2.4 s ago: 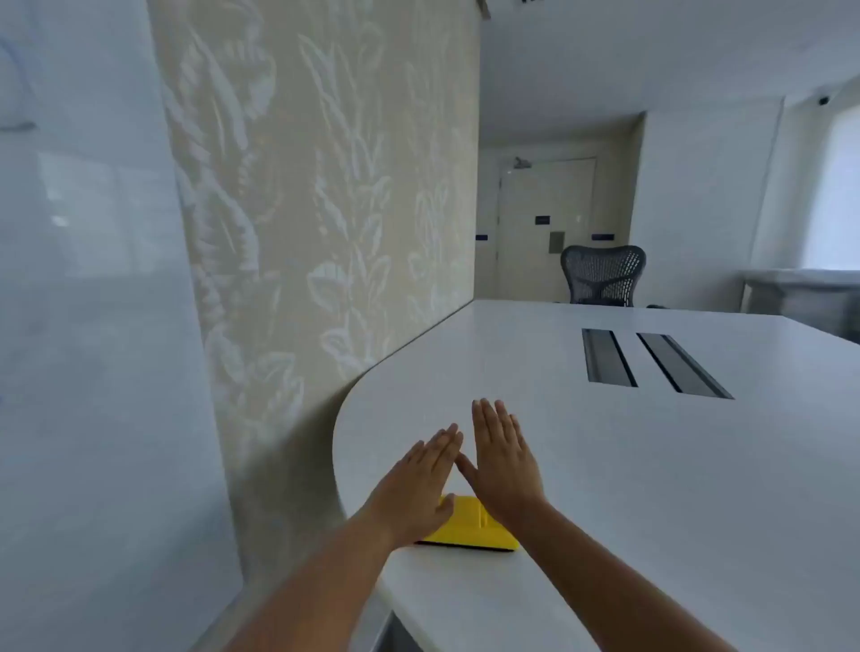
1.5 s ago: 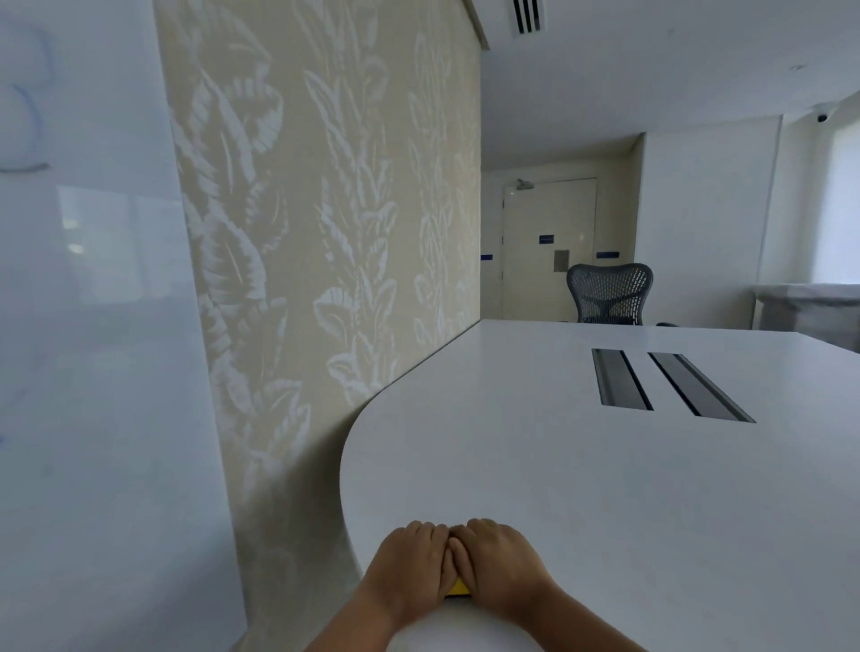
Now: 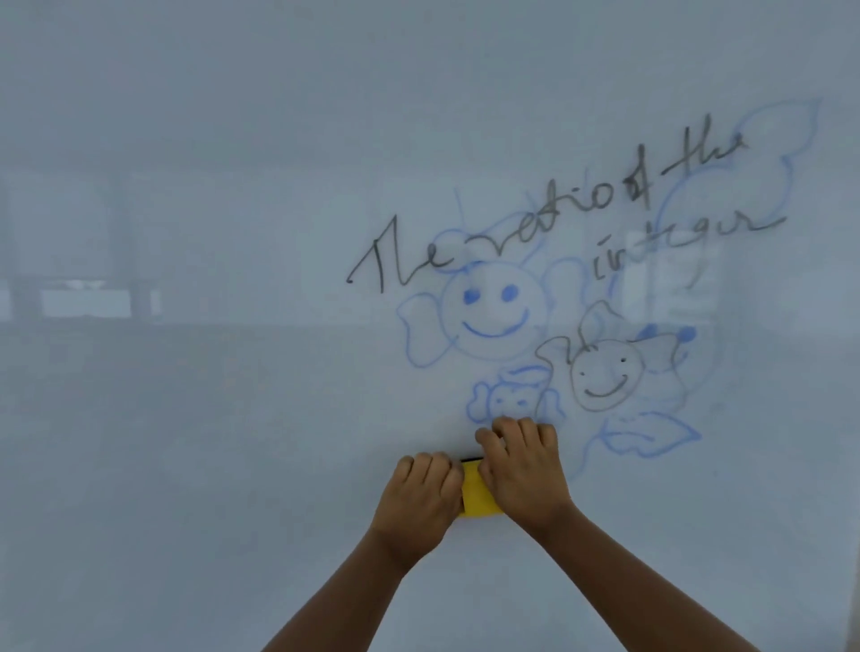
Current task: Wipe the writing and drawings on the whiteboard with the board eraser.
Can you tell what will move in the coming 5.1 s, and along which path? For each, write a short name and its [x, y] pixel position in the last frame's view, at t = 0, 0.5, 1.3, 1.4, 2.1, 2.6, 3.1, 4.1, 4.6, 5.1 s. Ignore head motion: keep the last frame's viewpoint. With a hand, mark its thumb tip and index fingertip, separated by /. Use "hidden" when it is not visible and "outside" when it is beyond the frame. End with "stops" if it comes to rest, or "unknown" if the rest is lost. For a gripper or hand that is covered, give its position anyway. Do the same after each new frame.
yellow board eraser: [477, 487] [479, 471] [467, 306] [468, 298] [417, 311] [405, 224] [378, 300] [435, 296] [548, 234] [507, 438]
left hand: [448, 482]/[448, 466] [454, 470]/[448, 455] [352, 257]/[329, 241] [325, 254]/[311, 235] [309, 276]/[315, 244] [310, 287]/[318, 256] [322, 291]/[322, 274] [318, 301]/[319, 269] [318, 300]/[319, 266] [422, 350]/[422, 304]
right hand: [492, 447]/[487, 432] [453, 463]/[450, 445] [468, 271]/[462, 258] [475, 258]/[470, 247] [410, 280]/[418, 280] [403, 177]/[412, 175] [346, 309]/[350, 275] [411, 304]/[409, 267] [516, 234]/[534, 194] [479, 439]/[466, 409]

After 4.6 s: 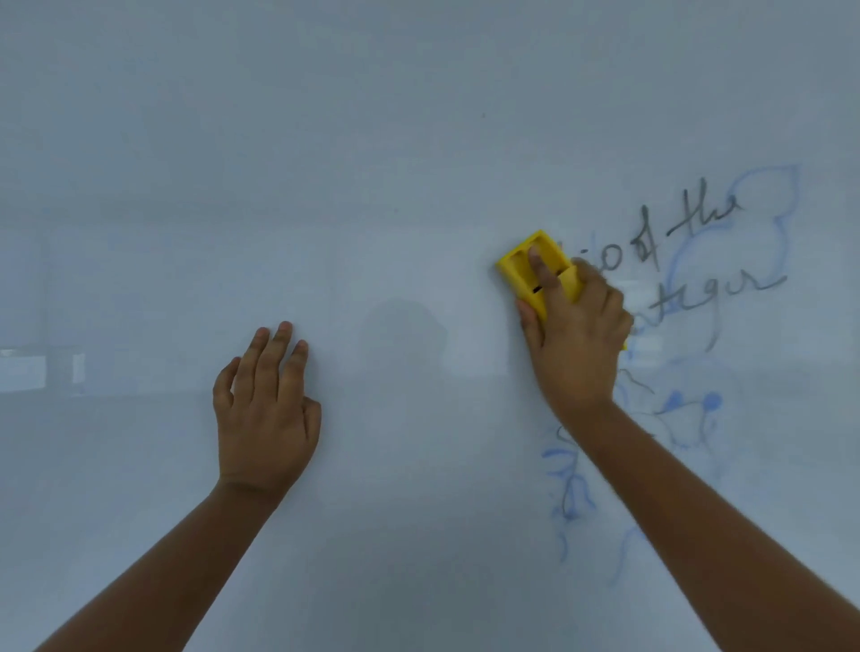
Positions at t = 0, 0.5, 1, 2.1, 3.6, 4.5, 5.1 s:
yellow board eraser: [564, 300] [528, 543] [610, 434] [684, 495] [777, 494] [678, 453] [663, 428]
left hand: [290, 385]/[290, 343] [421, 439]/[418, 383] [433, 455]/[422, 398] [431, 460]/[422, 401] stops
right hand: [521, 299]/[538, 256] [493, 543]/[477, 509] [573, 430]/[569, 394] [638, 475]/[675, 442] [735, 473]/[777, 449] [639, 452]/[666, 409] [625, 445]/[636, 388]

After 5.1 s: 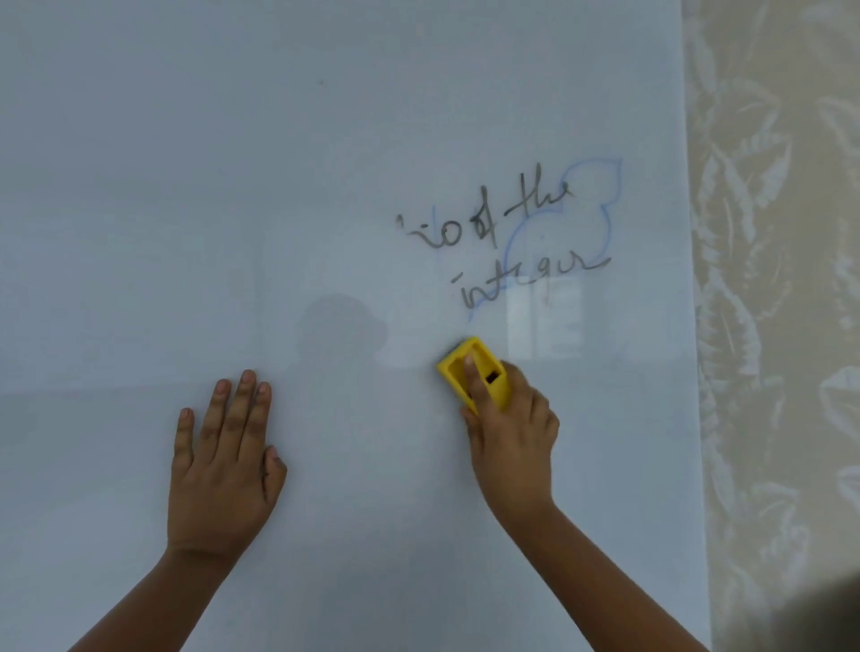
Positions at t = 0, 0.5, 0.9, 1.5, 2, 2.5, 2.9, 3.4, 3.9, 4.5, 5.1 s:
yellow board eraser: [494, 395] [489, 330] [535, 345] [486, 300] [469, 297] [458, 277] [515, 240] [491, 232] [494, 226] [586, 192] [572, 184]
left hand: [263, 437]/[252, 378] [355, 400]/[346, 348] [360, 407]/[350, 351] stops
right hand: [465, 413]/[471, 358] [457, 342]/[470, 287] [510, 349]/[535, 299] [458, 310]/[477, 253] [442, 313]/[453, 255] [434, 296]/[448, 248] [488, 260]/[523, 207] [465, 248]/[492, 192] [468, 243]/[485, 188] [564, 201]/[618, 174] [547, 214]/[580, 165]

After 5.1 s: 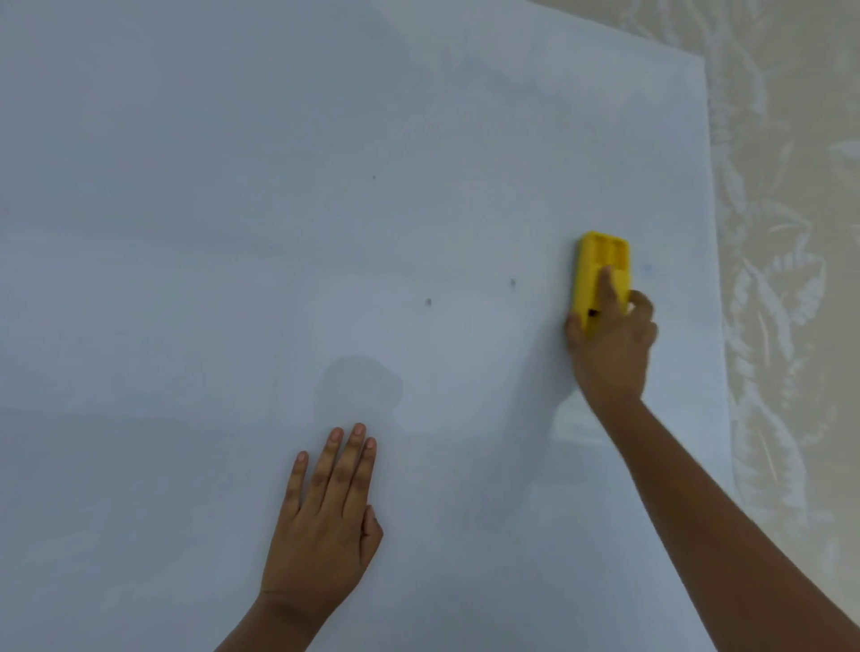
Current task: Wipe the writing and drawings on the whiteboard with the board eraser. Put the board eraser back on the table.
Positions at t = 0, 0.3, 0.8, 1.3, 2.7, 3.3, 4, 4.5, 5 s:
yellow board eraser: [601, 286] [679, 318] [674, 317] [622, 300] [459, 390] [540, 521] [636, 506] [429, 571] outside
left hand: [361, 498]/[364, 435] [362, 499]/[362, 437] [362, 497]/[362, 437] [362, 497]/[361, 438] [361, 502]/[364, 439] [360, 503]/[358, 441] [369, 504]/[361, 440] [424, 601]/[455, 542] outside
right hand: [575, 312]/[610, 269] [651, 319]/[704, 298] [643, 327]/[691, 314] [579, 327]/[637, 289] [450, 441]/[479, 370] [520, 606]/[542, 520] [597, 537]/[660, 496] outside/[435, 570] outside

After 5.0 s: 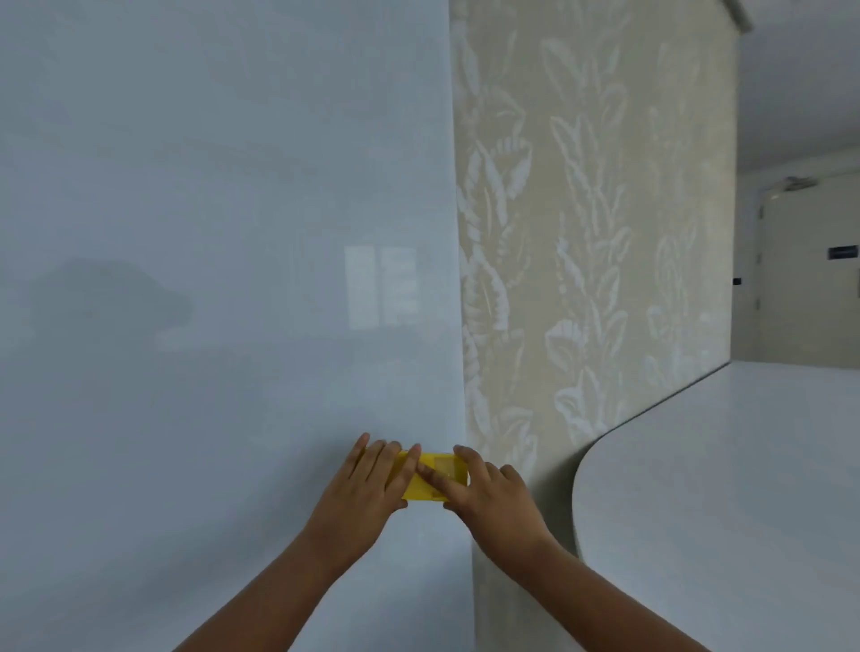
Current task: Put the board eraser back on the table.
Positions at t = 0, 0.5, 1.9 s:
yellow board eraser: [414, 476] [652, 560] [730, 607]
left hand: [397, 508]/[410, 444] [633, 644]/[631, 550] outside/[691, 557]
right hand: [458, 530]/[428, 471] [720, 645]/[666, 557] [757, 636]/[743, 574]

